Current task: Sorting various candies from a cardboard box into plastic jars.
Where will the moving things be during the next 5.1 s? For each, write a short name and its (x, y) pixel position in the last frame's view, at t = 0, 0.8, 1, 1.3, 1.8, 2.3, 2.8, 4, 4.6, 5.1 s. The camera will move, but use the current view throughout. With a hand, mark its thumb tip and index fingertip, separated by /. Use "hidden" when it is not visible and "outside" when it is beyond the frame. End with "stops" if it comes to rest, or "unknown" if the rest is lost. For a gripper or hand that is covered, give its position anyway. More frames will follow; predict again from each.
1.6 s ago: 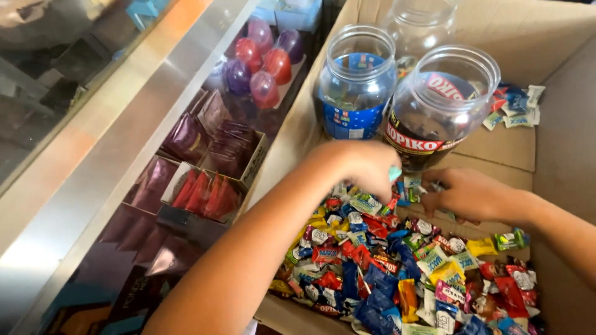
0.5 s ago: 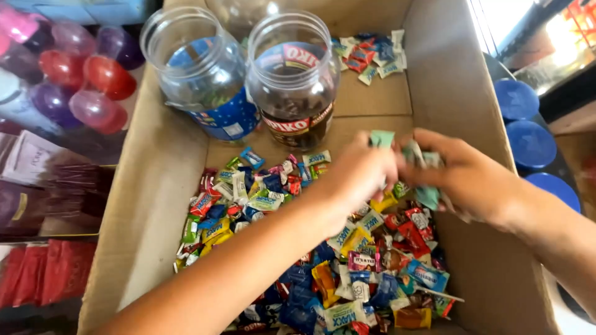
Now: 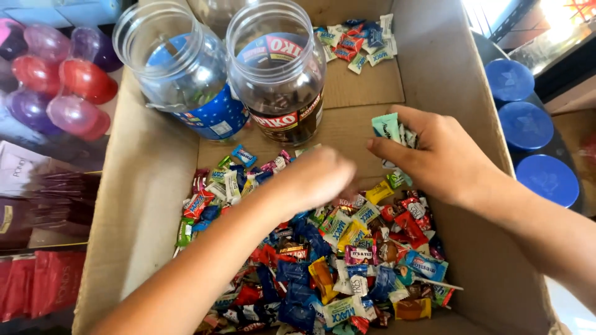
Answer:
bunch of mint-green wrapped candies: (397, 141) (381, 145) (385, 149) (398, 139) (398, 134) (396, 140) (388, 142) (299, 177) (289, 155) (301, 165)
green and red wrapped candy: hidden (353, 150) (370, 155) (388, 133) (400, 157) hidden hidden hidden hidden hidden
left hand: (350, 171)/(344, 185) (352, 156)/(356, 156) (356, 154)/(359, 155) (358, 157)/(349, 171) (366, 214)/(356, 200) (379, 240)/(364, 225) (321, 196)/(326, 179) (280, 180)/(276, 174) (287, 156)/(278, 172) (270, 201)/(265, 179)
right hand: (371, 148)/(374, 137) (355, 152)/(359, 154) (352, 153)/(363, 154) (375, 136)/(373, 135) (361, 151)/(366, 135) (365, 160)/(368, 148) (359, 160)/(364, 144) (299, 191)/(290, 184) (283, 171)/(278, 154) (296, 187)/(293, 172)

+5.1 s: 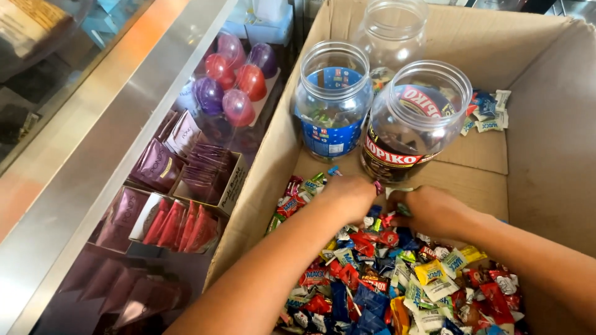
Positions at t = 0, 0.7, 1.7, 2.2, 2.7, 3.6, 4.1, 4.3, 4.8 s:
bunch of mint-green wrapped candies: (402, 207) (425, 190) (416, 197) hidden hidden (400, 194) (383, 200) (376, 201) (401, 189)
bunch of magenta and white wrapped candies: (377, 188) (367, 203) (368, 215) hidden hidden hidden (349, 175) (353, 185) (374, 187)
left hand: (359, 228)/(358, 207) (383, 196)/(393, 191) (394, 172)/(391, 206) (357, 189)/(353, 179) (344, 187)/(346, 184) (398, 171)/(384, 208) (366, 167)/(359, 175) (362, 166)/(361, 171) (377, 164)/(383, 177)
right hand: (392, 225)/(390, 210) (403, 220)/(403, 206) (393, 225)/(402, 206) (380, 211)/(375, 185) (393, 217)/(398, 204) (378, 214)/(379, 209) (368, 207)/(384, 190) (368, 211)/(384, 196) (377, 197)/(383, 188)

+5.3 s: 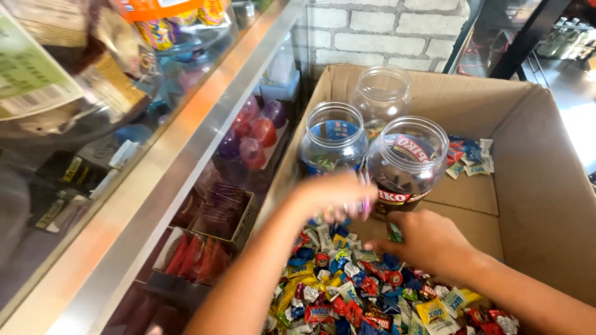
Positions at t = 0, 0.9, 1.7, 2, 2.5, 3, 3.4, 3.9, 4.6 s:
bunch of mint-green wrapped candies: (395, 232) (399, 218) (408, 198) (411, 189) (390, 29) (373, 65) (372, 119) stops
bunch of magenta and white wrapped candies: (356, 208) (337, 77) (339, 92) hidden hidden hidden hidden hidden hidden
left hand: (374, 195)/(361, 210) (336, 54)/(336, 70) (351, 81)/(340, 81) (359, 87)/(345, 76) (373, 92)/(370, 72) (367, 102)/(368, 74) (362, 105)/(361, 73) (363, 103)/(362, 68) (352, 67)/(349, 66)
right hand: (368, 247)/(393, 232) (388, 228)/(399, 210) (407, 214)/(403, 207) (385, 198)/(382, 196) outside/(386, 3) (365, 56)/(376, 61) (361, 59)/(370, 62) (358, 52)/(368, 56) (361, 176)/(371, 160)

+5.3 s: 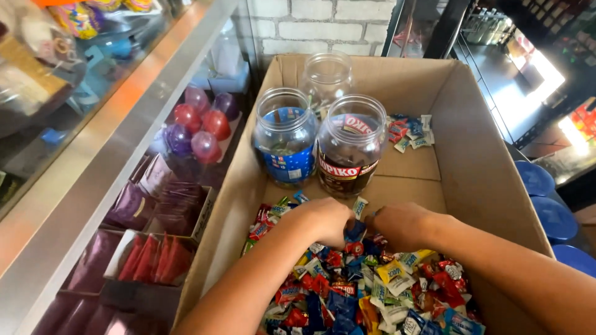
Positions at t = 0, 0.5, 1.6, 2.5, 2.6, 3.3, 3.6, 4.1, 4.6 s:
bunch of yellow, blue and white candies: hidden hidden hidden hidden hidden hidden (308, 202) (307, 196) (300, 193)
bunch of red and blue wrapped candies: hidden hidden hidden hidden hidden (335, 204) (321, 201) (331, 204) (336, 202)
left hand: (337, 253)/(344, 232) (348, 245)/(346, 234) (325, 222)/(326, 217) (316, 225)/(326, 219) (316, 226)/(320, 221) (312, 215)/(314, 209) (305, 227)/(297, 208) (305, 209)/(298, 210) (309, 219)/(306, 210)
right hand: (387, 259)/(370, 239) (370, 250)/(368, 243) (375, 215)/(371, 211) (355, 223)/(361, 216) (351, 224)/(359, 218) (346, 217)/(324, 204) (314, 216)/(322, 206) (325, 217)/(332, 213) (339, 212)/(338, 208)

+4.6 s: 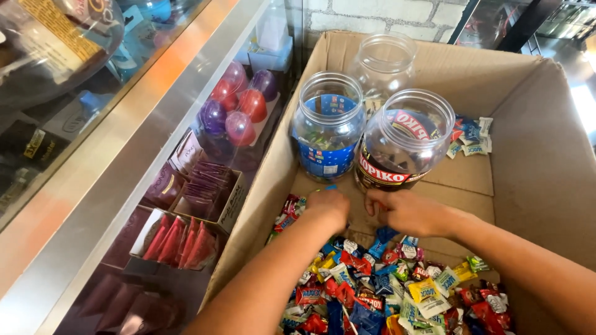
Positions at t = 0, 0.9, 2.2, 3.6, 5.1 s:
bunch of yellow, blue and white candies: (332, 189) (333, 192) (339, 202) (315, 193) (317, 189)
bunch of red and blue wrapped candies: (376, 207) (396, 213) (388, 208) (387, 211) (352, 197)
left hand: (340, 218)/(337, 208) (325, 215)/(324, 199) (350, 184)/(346, 190) (328, 175)/(332, 176) (308, 204)/(303, 194)
right hand: (379, 218)/(377, 213) (401, 222)/(402, 215) (390, 224)/(392, 218) (378, 207)/(367, 210) (340, 199)/(344, 204)

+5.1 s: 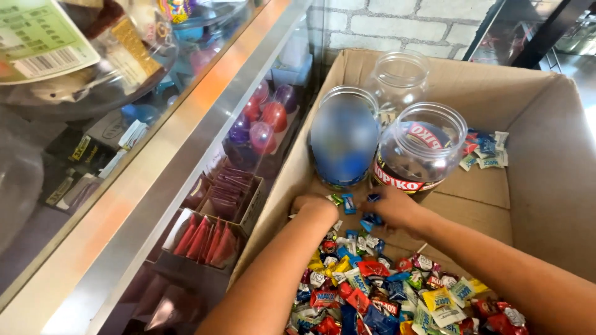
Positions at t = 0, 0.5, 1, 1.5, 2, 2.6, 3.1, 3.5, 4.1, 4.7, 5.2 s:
bunch of yellow, blue and white candies: (336, 200) (333, 197) (340, 210) (341, 189) (377, 187) outside (524, 132) (489, 167) stops
bunch of red and blue wrapped candies: (371, 210) (353, 209) (362, 214) (372, 224) (387, 238) (559, 131) (548, 134) (501, 157) stops
lime-green wrapped candy: hidden hidden hidden hidden (344, 211) (344, 211) (344, 211) (344, 211) hidden hidden (393, 221)
left hand: (327, 215)/(322, 205) (327, 216)/(321, 203) (328, 225)/(321, 210) (356, 189)/(350, 188) (383, 154)/(377, 167) (546, 144)/(537, 161) (471, 126)/(463, 139) (523, 99)/(517, 109) (385, 239)/(375, 231) (349, 218)/(351, 214) (340, 233)/(340, 221)
right hand: (360, 211)/(364, 216) (350, 214)/(362, 207) (354, 213)/(360, 208) (320, 196)/(317, 187) (362, 217)/(364, 213) (512, 116)/(509, 127) (525, 111)/(505, 117) (544, 81)/(527, 82) (421, 165)/(413, 169) (382, 266)/(380, 255) (397, 240)/(383, 229)

